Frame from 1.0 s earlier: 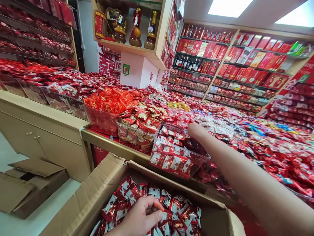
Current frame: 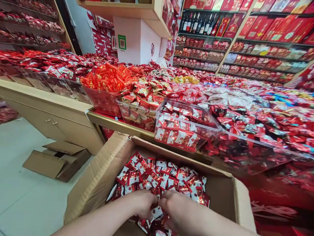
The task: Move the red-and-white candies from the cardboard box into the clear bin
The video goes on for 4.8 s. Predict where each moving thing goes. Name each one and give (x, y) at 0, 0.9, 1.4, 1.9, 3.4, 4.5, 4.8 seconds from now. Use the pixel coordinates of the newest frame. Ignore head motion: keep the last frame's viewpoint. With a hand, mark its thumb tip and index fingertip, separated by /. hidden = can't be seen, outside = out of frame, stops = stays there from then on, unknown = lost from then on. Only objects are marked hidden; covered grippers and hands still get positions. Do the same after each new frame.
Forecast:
red-and-white candy packet: hidden (166, 179) (166, 170) (170, 175) (172, 174) hidden hidden
left hand: (152, 221)/(156, 210) (169, 185)/(169, 189) (169, 173)/(171, 173) (171, 180)/(173, 181) (174, 181)/(172, 176) (165, 199)/(167, 195) (160, 213)/(162, 206)
right hand: (170, 227)/(164, 213) (173, 178)/(173, 181) (177, 175)/(177, 177) (180, 178)/(181, 183) (177, 179)/(179, 182) (188, 124)/(188, 125) (193, 113)/(191, 115)

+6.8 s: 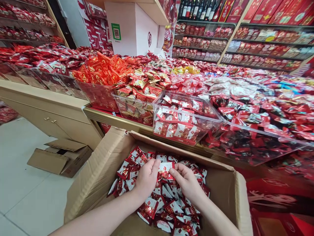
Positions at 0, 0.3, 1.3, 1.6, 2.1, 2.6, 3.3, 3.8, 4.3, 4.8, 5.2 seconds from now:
red-and-white candy packet: (166, 170) (167, 171) (166, 171) (161, 163) (165, 140) hidden hidden hidden hidden hidden hidden
left hand: (160, 161)/(161, 169) (161, 161)/(160, 159) (173, 176)/(175, 177) (165, 162)/(166, 162) (152, 153)/(162, 164) (164, 164)/(164, 170) (158, 210)/(161, 201) (154, 203)/(158, 192) (155, 208)/(159, 196) (149, 212)/(153, 208) (159, 174)/(157, 176)
right hand: (171, 169)/(172, 175) (172, 168)/(172, 173) (172, 167)/(173, 174) (168, 177)/(166, 165) (183, 151)/(171, 140) (201, 112)/(200, 117) (179, 134)/(176, 137) (185, 110)/(182, 111) (185, 108)/(183, 109) (161, 194)/(160, 192) (173, 190)/(167, 189)

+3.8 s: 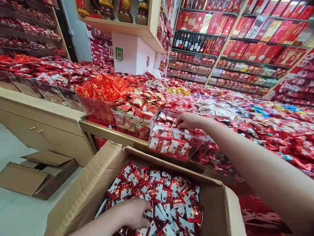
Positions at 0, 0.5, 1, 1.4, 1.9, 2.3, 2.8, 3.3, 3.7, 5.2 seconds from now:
red-and-white candy packet: hidden hidden hidden (155, 196) (161, 183) (163, 183) (161, 190) (160, 185) (159, 189) hidden
left hand: (148, 228)/(152, 215) (148, 235)/(152, 219) outside/(145, 235) (153, 193)/(151, 196) (162, 192)/(160, 186) (163, 189)/(162, 185) (163, 192)/(159, 191) (162, 190)/(159, 189) (162, 198)/(160, 192) unknown
right hand: (179, 128)/(176, 128) (179, 126)/(177, 127) (156, 216)/(154, 214) (167, 212)/(161, 211) (168, 180)/(166, 187) (169, 180)/(169, 187) (160, 200)/(163, 193) (163, 188)/(161, 190) (166, 186)/(166, 192) (168, 141)/(170, 140)

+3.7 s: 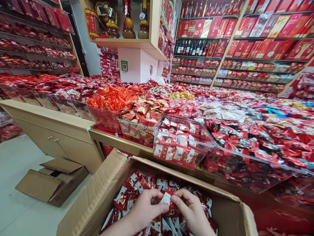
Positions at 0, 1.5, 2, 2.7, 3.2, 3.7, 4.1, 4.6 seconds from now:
red-and-white candy packet: hidden hidden hidden hidden hidden (167, 207) (169, 200) (162, 198)
right hand: (173, 195)/(173, 202) (174, 147)/(175, 146) (175, 148)/(177, 146) (183, 145)/(183, 143) outside/(172, 234) (175, 223)/(175, 225) (173, 204)/(174, 197) (174, 201)/(179, 203)

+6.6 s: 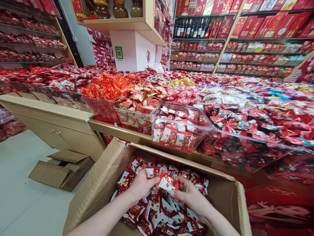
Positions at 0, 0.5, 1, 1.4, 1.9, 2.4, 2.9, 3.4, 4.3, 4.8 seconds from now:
red-and-white candy packet: (153, 172) (156, 174) (157, 182) (157, 180) (161, 187) (159, 187) (161, 182) (165, 184) (166, 172) (166, 174)
red-and-white candy packet: (168, 183) (169, 188) (170, 190) (170, 188) (174, 102) (161, 117) hidden hidden hidden hidden
left hand: (163, 177)/(160, 177) (165, 179)/(163, 179) (170, 194)/(166, 184) (168, 187)/(167, 183) (165, 190)/(163, 186) (164, 192)/(164, 186) (166, 192)/(164, 179) (169, 193)/(171, 181) (164, 176)/(160, 172) (164, 178)/(158, 176)
right hand: (171, 189)/(171, 178) (171, 183)/(171, 187) (171, 183)/(176, 187) (171, 181)/(171, 184) (181, 105)/(182, 103) (160, 120)/(163, 122) (158, 115)/(162, 119) (168, 179)/(167, 179) (171, 177)/(172, 172) (170, 179)/(169, 180)

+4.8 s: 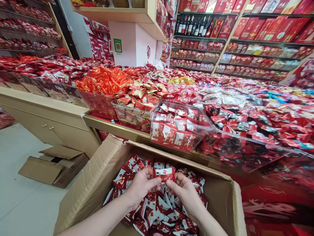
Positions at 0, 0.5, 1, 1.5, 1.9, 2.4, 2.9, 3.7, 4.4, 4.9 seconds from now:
red-and-white candy packet: (164, 174) (164, 177) (163, 183) (160, 186) (158, 185) (165, 183) (199, 113) hidden hidden hidden
left hand: (162, 178)/(155, 176) (163, 180)/(160, 173) (163, 185)/(167, 183) (163, 186)/(162, 175) (164, 194)/(163, 182) (164, 200)/(165, 184) (161, 203)/(162, 197) (159, 208)/(162, 202) (159, 211)/(162, 205) (157, 213)/(160, 208)
right hand: (168, 180)/(167, 180) (168, 184)/(173, 188) (172, 174)/(169, 180) (167, 186)/(168, 175) (165, 185)/(166, 190) (176, 182)/(172, 183) (206, 109)/(201, 107) unknown

